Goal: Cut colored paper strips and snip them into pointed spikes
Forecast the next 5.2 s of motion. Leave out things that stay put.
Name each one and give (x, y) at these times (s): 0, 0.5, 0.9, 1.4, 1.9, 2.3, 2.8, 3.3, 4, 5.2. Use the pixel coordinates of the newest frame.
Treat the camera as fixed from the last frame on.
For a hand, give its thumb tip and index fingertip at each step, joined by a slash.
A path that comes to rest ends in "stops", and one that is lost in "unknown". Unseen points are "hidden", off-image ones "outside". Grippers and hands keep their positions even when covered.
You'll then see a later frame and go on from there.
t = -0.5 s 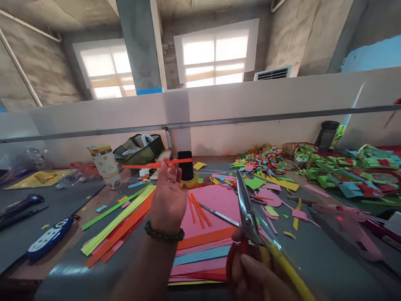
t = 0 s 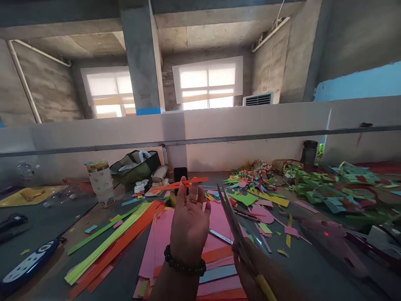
scissors with red and yellow handles: (241, 247) (250, 244) (258, 238) (272, 245) (283, 250) (290, 254) stops
thin orange paper strip: (182, 184) (206, 185) (228, 192) (226, 193) (204, 196) (200, 211) (205, 214) hidden hidden hidden
thin orange paper strip: hidden hidden hidden hidden hidden hidden hidden (216, 235) (208, 222) (207, 234)
left hand: (183, 185)/(187, 183) (205, 187)/(208, 180) (229, 196)/(232, 190) (235, 196)/(240, 192) (207, 209)/(205, 211) (207, 211)/(206, 226) (191, 205)/(194, 211) (214, 210)/(218, 212) (211, 213)/(218, 225) (211, 217)/(214, 216)
right hand: (230, 262)/(223, 254) (243, 258)/(229, 232) (251, 244)/(242, 225) unknown

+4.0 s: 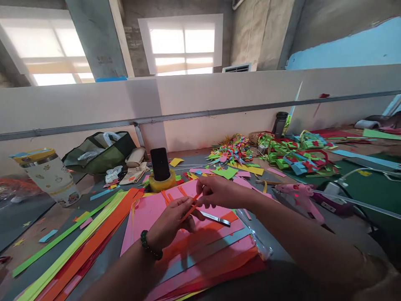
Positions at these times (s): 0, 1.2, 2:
thin orange paper strip: (193, 205) (193, 219) (190, 224)
left hand: (196, 196)/(203, 206) (195, 201)/(199, 198) (189, 194)/(193, 196)
right hand: (198, 203)/(199, 196) (189, 211)/(197, 223) (184, 217)/(195, 225)

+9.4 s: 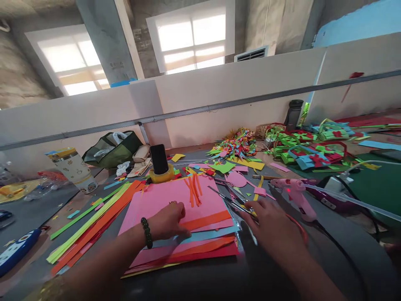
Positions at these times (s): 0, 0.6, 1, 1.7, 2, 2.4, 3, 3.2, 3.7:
wide orange paper strip: (197, 223) (183, 231) (171, 195) (168, 197) (173, 209) (173, 209) (181, 193) (185, 185) (178, 180)
left hand: (190, 236)/(185, 218) (171, 191)/(173, 192) (154, 174)/(161, 173) (160, 180)/(164, 187) (170, 189)/(174, 202) (173, 190)/(178, 203) (174, 197)/(180, 205) (171, 196)/(177, 201) (150, 180)/(149, 178)
right hand: (243, 210)/(244, 208) (169, 205)/(158, 210) (154, 192)/(158, 207) (162, 198)/(174, 209) (166, 187)/(170, 180) (168, 185)/(170, 182) (175, 172)/(181, 169) (180, 166)/(187, 163) (178, 177)/(183, 168)

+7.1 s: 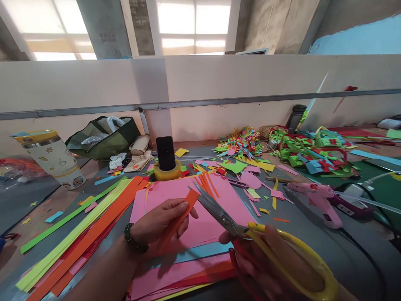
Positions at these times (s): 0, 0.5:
scissors with red and yellow handles: (241, 231) (239, 198)
left hand: (189, 202)/(196, 217) (181, 193)/(188, 200)
right hand: (254, 222)/(224, 241) (238, 202)/(236, 192)

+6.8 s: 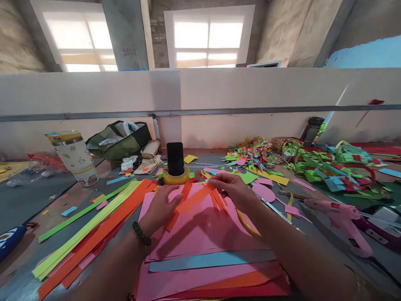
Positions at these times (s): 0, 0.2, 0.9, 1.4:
left hand: (186, 192)/(184, 193) (182, 185)/(193, 198) (191, 204)/(187, 211) (184, 200)/(187, 206)
right hand: (209, 180)/(211, 183) (208, 185)/(207, 186) (202, 195)/(205, 198) (205, 195)/(200, 195)

